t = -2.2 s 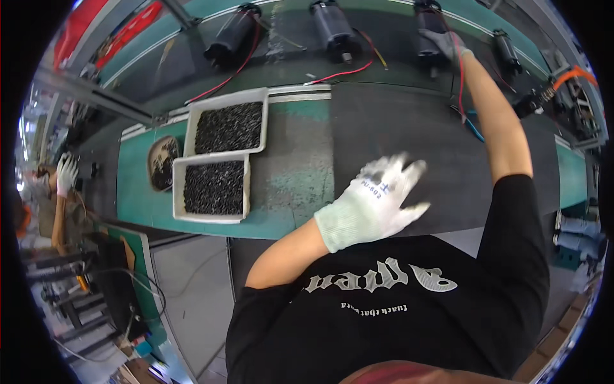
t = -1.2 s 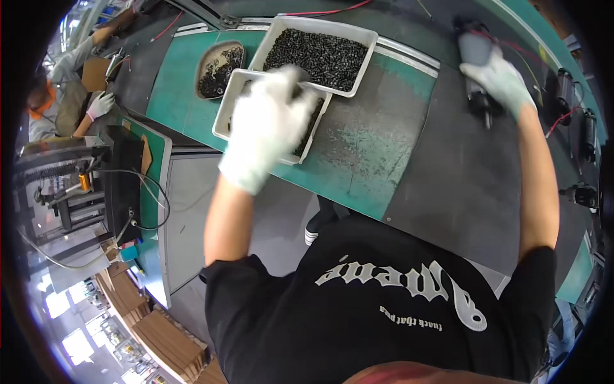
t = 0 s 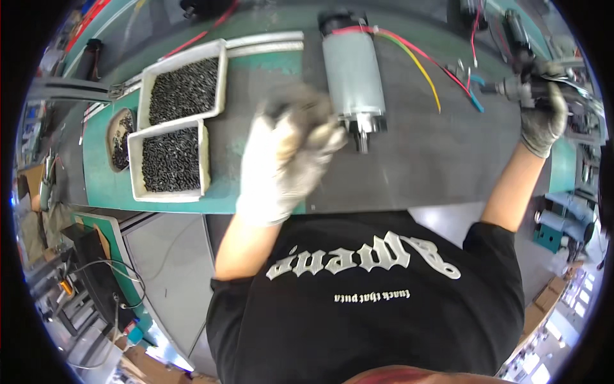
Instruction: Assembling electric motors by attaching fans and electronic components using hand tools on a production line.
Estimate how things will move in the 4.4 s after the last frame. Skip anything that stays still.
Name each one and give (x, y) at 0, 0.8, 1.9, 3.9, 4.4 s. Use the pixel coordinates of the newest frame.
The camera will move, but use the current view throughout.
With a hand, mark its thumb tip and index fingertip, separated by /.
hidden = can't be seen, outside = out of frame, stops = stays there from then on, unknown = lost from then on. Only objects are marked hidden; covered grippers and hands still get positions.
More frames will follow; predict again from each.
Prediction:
grey cylindrical motor with wires: (352, 75) (352, 75) (368, 106) (388, 88) (388, 88)
pneumatic screwdriver: (530, 91) (466, 134) (460, 130) hidden (495, 137)
left hand: (281, 117)/(303, 107) (360, 141)/(372, 163) (370, 148)/(371, 149) (160, 153)/(154, 140) (156, 163)/(148, 149)
right hand: (553, 89)/(547, 66) (526, 155)/(523, 113) (491, 116)/(471, 87) unknown

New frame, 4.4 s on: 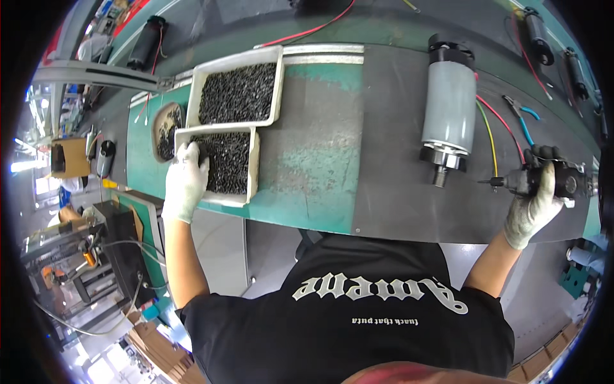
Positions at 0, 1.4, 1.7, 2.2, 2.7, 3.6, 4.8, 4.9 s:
grey cylindrical motor with wires: (449, 104) (449, 104) (449, 104) (448, 133) (446, 119) (445, 102) stops
pneumatic screwdriver: (542, 181) (542, 213) (520, 217) (504, 187) (533, 189) hidden hidden hidden
blue-handled pliers: (521, 114) (521, 114) (521, 114) (521, 114) (521, 114) (552, 122) (546, 120) (547, 119)
left hand: (203, 160)/(196, 145) (432, 180)/(443, 187) (435, 184)/(437, 204) (428, 174)/(442, 180) (436, 173)/(442, 175) (166, 141)/(162, 140) (153, 119)/(153, 116) (153, 121)/(152, 117)
right hand: (549, 168)/(552, 150) (546, 204)/(548, 170) (536, 203)/(540, 174) (525, 191)/(531, 166) (565, 178)/(568, 149) (546, 120)/(551, 118) (541, 119)/(543, 121) (541, 118)/(543, 121)

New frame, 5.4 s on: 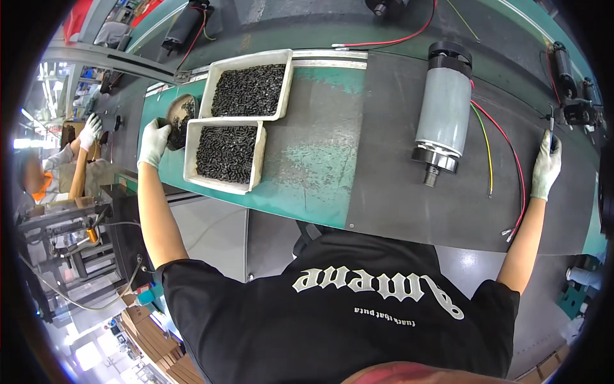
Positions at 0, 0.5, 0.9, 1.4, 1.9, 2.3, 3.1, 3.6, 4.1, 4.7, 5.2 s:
grey cylindrical motor with wires: (444, 110) (444, 110) (444, 110) (444, 110) (444, 108) (449, 137) (472, 173) (451, 185) (516, 40) (542, 57) (542, 57)
grey cylindrical motor with wires: (387, 6) (387, 6) (387, 6) (387, 6) (387, 6) (387, 6) (387, 6) (387, 6) (387, 6) outside (407, 40)
blue-handled pliers: (552, 134) (556, 135) (497, 154) (505, 167) (506, 79) (561, 149) (542, 187) (521, 130) stops
small black retaining ring: hidden hidden (417, 123) (455, 144) hidden hidden (490, 172) (459, 186) hidden hidden hidden
left hand: (168, 125)/(169, 124) (165, 128)/(168, 124) (385, 122)/(406, 115) (430, 127)/(445, 120) (461, 45)/(428, 35) (497, 111)/(449, 40) (472, 241)/(498, 165) (475, 249)/(498, 173) (391, 220)/(406, 190) (331, 208)/(335, 185) (225, 81)/(217, 75)
right hand: (546, 133)/(548, 135) (548, 137)/(550, 133) (505, 170)/(504, 119) (511, 185)/(514, 133) (506, 89)/(500, 80) (558, 173)/(545, 118) (554, 175)/(553, 112) (472, 199)/(500, 154) (506, 35)/(507, 40) outside (406, 47)/(414, 14)

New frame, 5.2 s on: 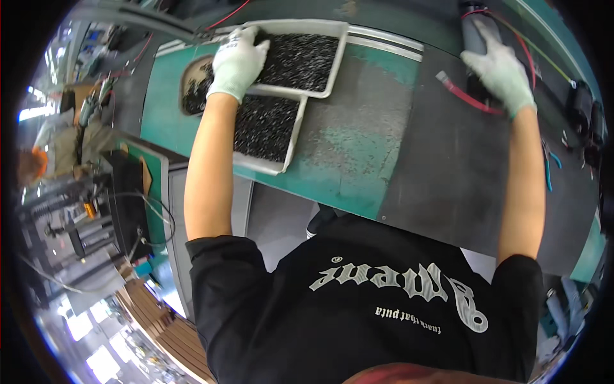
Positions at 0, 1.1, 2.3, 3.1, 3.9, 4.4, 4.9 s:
grey cylindrical motor with wires: (482, 53) (485, 108) (485, 108) (474, 124) (475, 123) (489, 107) (489, 107)
pneumatic screwdriver: (595, 158) (594, 194) (559, 231) (548, 201) (521, 169) (551, 198) (550, 204)
left hand: (265, 40)/(255, 32) (256, 44)/(251, 32) (487, 165)/(497, 176) (463, 157)/(475, 164) (467, 153)/(469, 162) (381, 134)/(371, 119) (247, 94)/(238, 91)

